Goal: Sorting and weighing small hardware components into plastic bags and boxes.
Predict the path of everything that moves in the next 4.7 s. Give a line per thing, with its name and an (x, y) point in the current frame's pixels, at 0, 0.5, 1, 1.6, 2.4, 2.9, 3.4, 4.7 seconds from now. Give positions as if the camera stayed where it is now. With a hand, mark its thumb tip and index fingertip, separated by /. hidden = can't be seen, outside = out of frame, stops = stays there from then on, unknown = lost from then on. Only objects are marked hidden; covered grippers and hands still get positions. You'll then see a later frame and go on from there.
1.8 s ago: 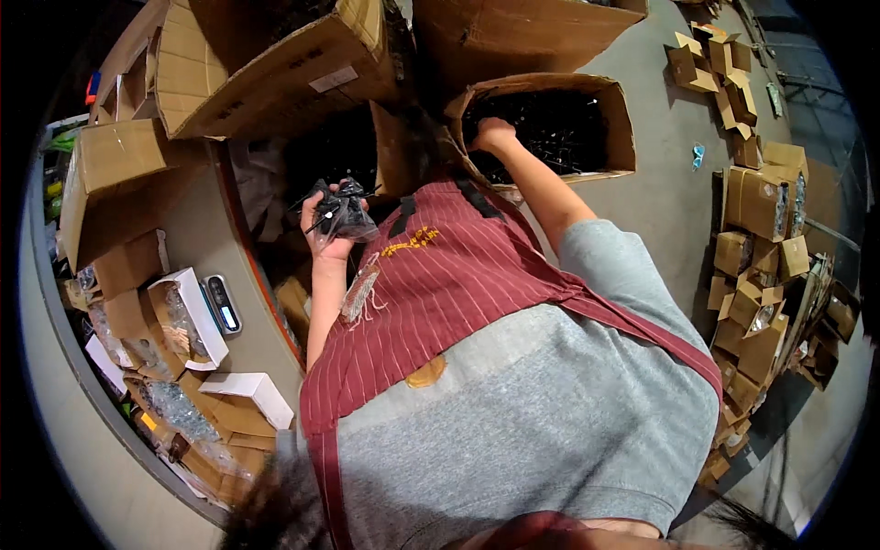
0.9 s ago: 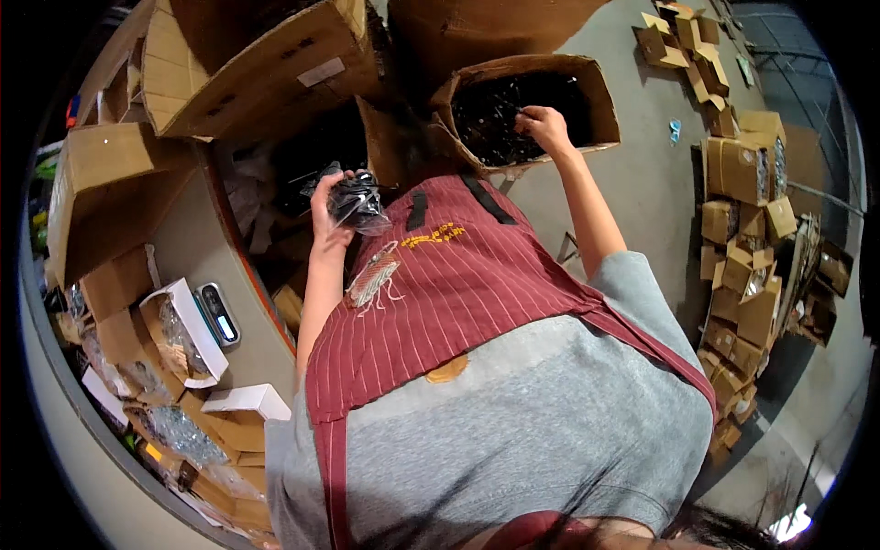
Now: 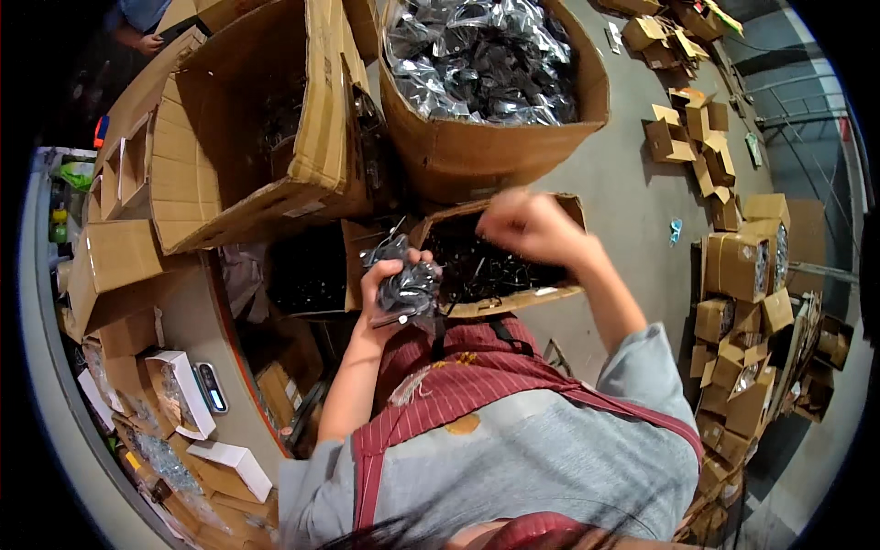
bag of black parts with hex keys: (408, 285) (394, 304) (378, 300) hidden hidden hidden (289, 342) hidden
bag of dark round parts: hidden hidden (472, 65) hidden hidden hidden (298, 355) (236, 473)
clear bag of metal hinges: hidden hidden hidden hidden hidden (321, 95) (184, 236) (254, 508)
left hand: (395, 264)/(415, 257) (372, 291)/(386, 282) (362, 279)/(376, 268) unknown
right hand: (495, 233)/(494, 230) (451, 88)/(467, 63) (490, 67)/(482, 42) (218, 346)/(204, 340) (354, 81)/(358, 77) (333, 100)/(338, 95) (174, 221)/(181, 221) (157, 407)/(165, 400)

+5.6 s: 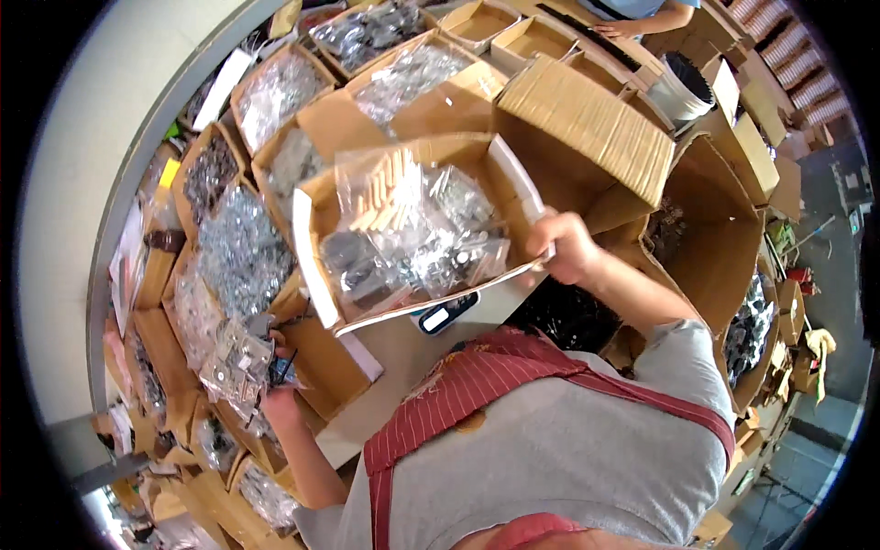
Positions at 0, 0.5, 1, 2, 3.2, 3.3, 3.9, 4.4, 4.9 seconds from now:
bag of black parts with hex keys: (275, 368) (280, 169) outside (553, 27) hidden hidden hidden hidden hidden
clear bag of metal hinges: (236, 364) (254, 133) outside (565, 21) hidden hidden hidden hidden hidden
white box of hardware bags and dowels: (417, 227) (639, 27) (639, 68) (620, 81) hidden hidden hidden hidden hidden
small white cardboard box: (643, 110) (643, 110) (643, 110) (643, 110) (693, 14) (624, 41) (433, 264) (432, 254) (432, 254)
left hand: (242, 357)/(250, 333) (248, 156)/(283, 134) outside (484, 13)/(480, 18) (208, 243)/(223, 228) (208, 250)/(222, 236) (157, 432)/(158, 428) (169, 413)/(168, 413) (172, 403)/(172, 394)
right hand: (535, 239)/(536, 244) (705, 95)/(695, 91) (669, 112)/(666, 114) (656, 102)/(651, 112) (720, 57)/(716, 32) (694, 71)/(682, 45) (475, 209)/(486, 186) (225, 286)/(220, 288) (237, 312)/(232, 319)

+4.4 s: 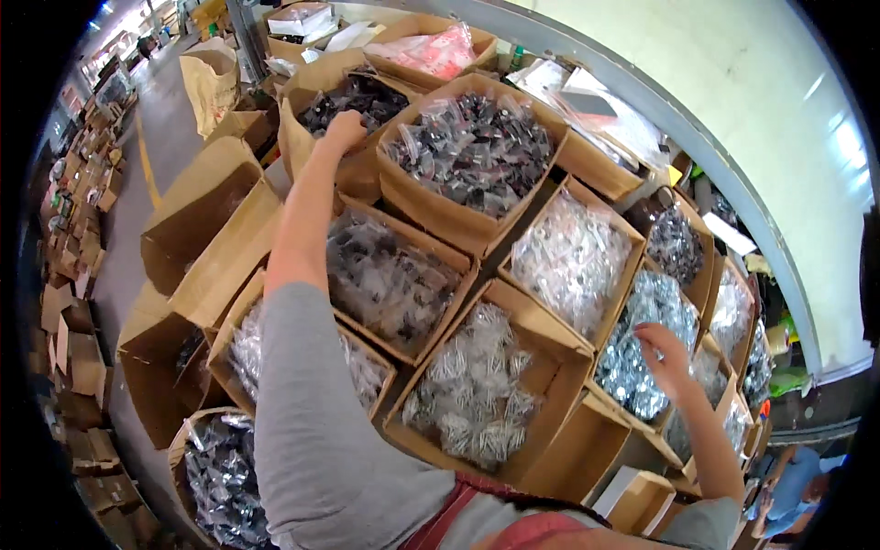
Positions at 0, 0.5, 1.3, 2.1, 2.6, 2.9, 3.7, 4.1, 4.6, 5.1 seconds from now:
small bag with black part and white dot: hidden hidden hidden hidden hidden hidden (635, 230) (661, 285) (606, 297) (679, 378)
red-striped zip bag of black parts: hidden hidden hidden hidden hidden hidden (568, 297) (606, 349) (553, 363) (621, 422)
clear zip bag of pale parts: hidden hidden hidden hidden hidden hidden hidden hidden (649, 289) (694, 403)
left hand: (361, 129)/(357, 124) (376, 137)/(386, 134) (372, 139)/(372, 133) (329, 95)/(335, 82) (425, 85)/(430, 73) (448, 137)/(433, 114) (628, 210)/(617, 230) (654, 266)/(650, 288) (602, 284)/(600, 305) (676, 363)/(677, 383)
right hand: (644, 347)/(640, 338) (595, 339)/(587, 330) (595, 340)/(587, 331) (592, 335)/(587, 327) (593, 336)/(587, 326) (590, 338)/(584, 326) (601, 254)/(600, 252) (575, 255)/(577, 247) (654, 271)/(649, 265) (713, 389)/(699, 390)

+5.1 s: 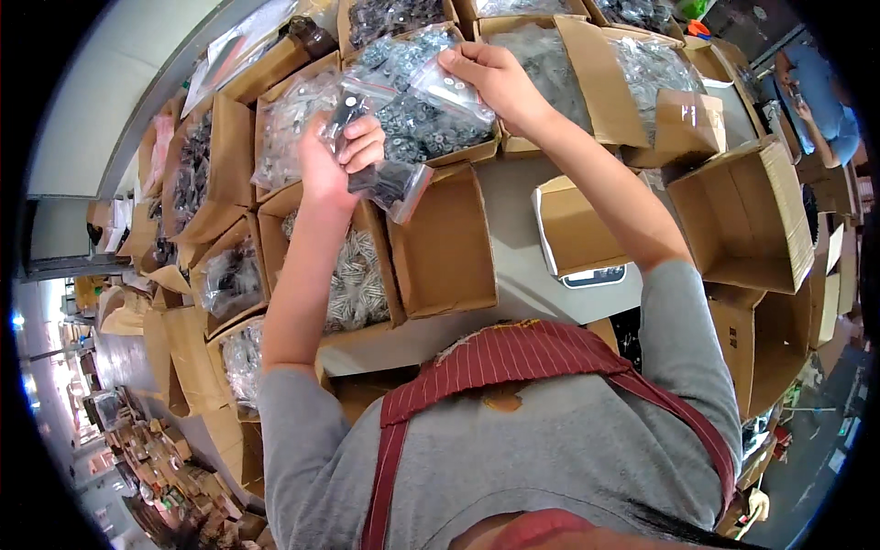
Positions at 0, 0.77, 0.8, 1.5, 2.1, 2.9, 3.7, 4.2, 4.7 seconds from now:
small white cardboard box: (580, 227) (580, 227) (580, 227) (616, 224) (598, 222) stops
small bag with black part and white dot: (353, 110) (359, 232) (366, 226) (585, 208) (598, 223) (598, 223) hidden hidden hidden
red-striped zip bag of black parts: (393, 186) (410, 292) (415, 289) (585, 223) (601, 250) stops
clear zip bag of pale parts: (451, 88) (386, 116) (416, 118) (587, 239) (587, 239) hidden hidden hidden hidden
small bag of shiny washers: hidden hidden hidden hidden (458, 100) (575, 229) stops
small bag of silver screws: hidden hidden hidden hidden (533, 79) (586, 170) (597, 216) stops
left hand: (334, 109)/(348, 117) (343, 235)/(353, 249) (347, 233)/(357, 246) (589, 190)/(596, 189) (471, 103)/(461, 85) (562, 202)/(564, 199) (451, 187)/(459, 177) (453, 222)/(443, 199) (456, 224)/(451, 206)
right hand: (443, 57)/(441, 74) (375, 80)/(377, 93) (400, 84)/(402, 98) (650, 167)/(639, 168) (540, 78)/(532, 68) (600, 143)/(585, 143) (653, 62)/(640, 53) (616, 11)/(616, 7) (601, 25)/(604, 24)

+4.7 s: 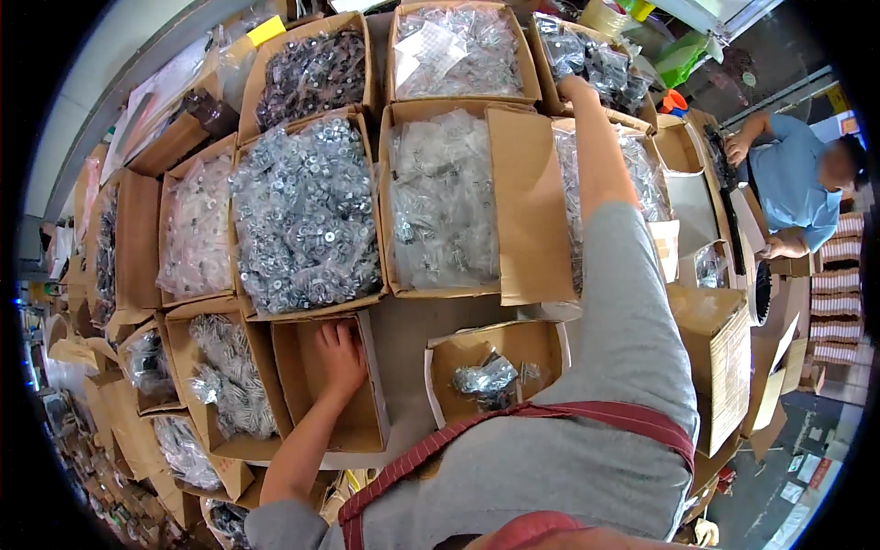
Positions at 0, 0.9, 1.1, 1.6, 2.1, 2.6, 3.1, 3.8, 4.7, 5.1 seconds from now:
small bags of black and silver fittings: hidden (526, 53) (526, 86) (533, 123) (518, 207) (545, 53) (564, 158) (517, 310) (496, 393) (496, 393)
left hand: (355, 342)/(349, 325) (356, 341)/(350, 324) (360, 337)/(352, 320) (360, 333)/(352, 315) (362, 326)/(354, 310) (363, 332)/(355, 314) (360, 329)/(353, 312) (360, 326)/(354, 311) (367, 336)/(354, 319) (369, 339)/(359, 321)
right hand: (557, 93)/(562, 90) (496, 56)/(491, 54) (508, 86)/(507, 82) (524, 126)/(519, 126) (499, 217)/(489, 217) (543, 25)/(534, 25) (581, 132)/(520, 89) (487, 334)/(447, 305) (327, 105)/(327, 104) (342, 102)/(345, 95)

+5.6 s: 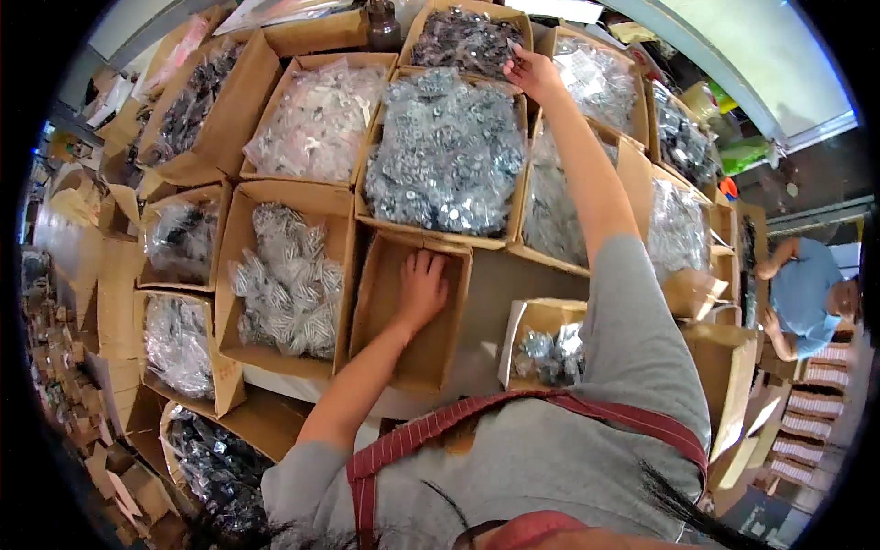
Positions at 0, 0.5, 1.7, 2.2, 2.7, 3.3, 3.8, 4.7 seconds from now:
small bag of dark fasteners: (512, 58) (637, 285) hidden hidden hidden hidden hidden hidden
clear bags of small metal parts: hidden hidden (216, 219) (180, 230) (193, 311) (169, 297) (487, 280) (553, 317)
left hand: (440, 281)/(442, 259) (458, 265)/(458, 259) (218, 219)/(212, 221) (148, 226)/(154, 221) (195, 310)/(186, 309) (149, 307)/(158, 301) (519, 312)/(515, 318) (137, 208)/(144, 195)
right hand: (515, 47)/(514, 49) (641, 285)/(631, 256) (470, 381)/(468, 368) (471, 386)/(469, 370) (470, 381)/(471, 359) (468, 386)/(464, 373) (463, 387)/(458, 375) (548, 417)/(543, 410)

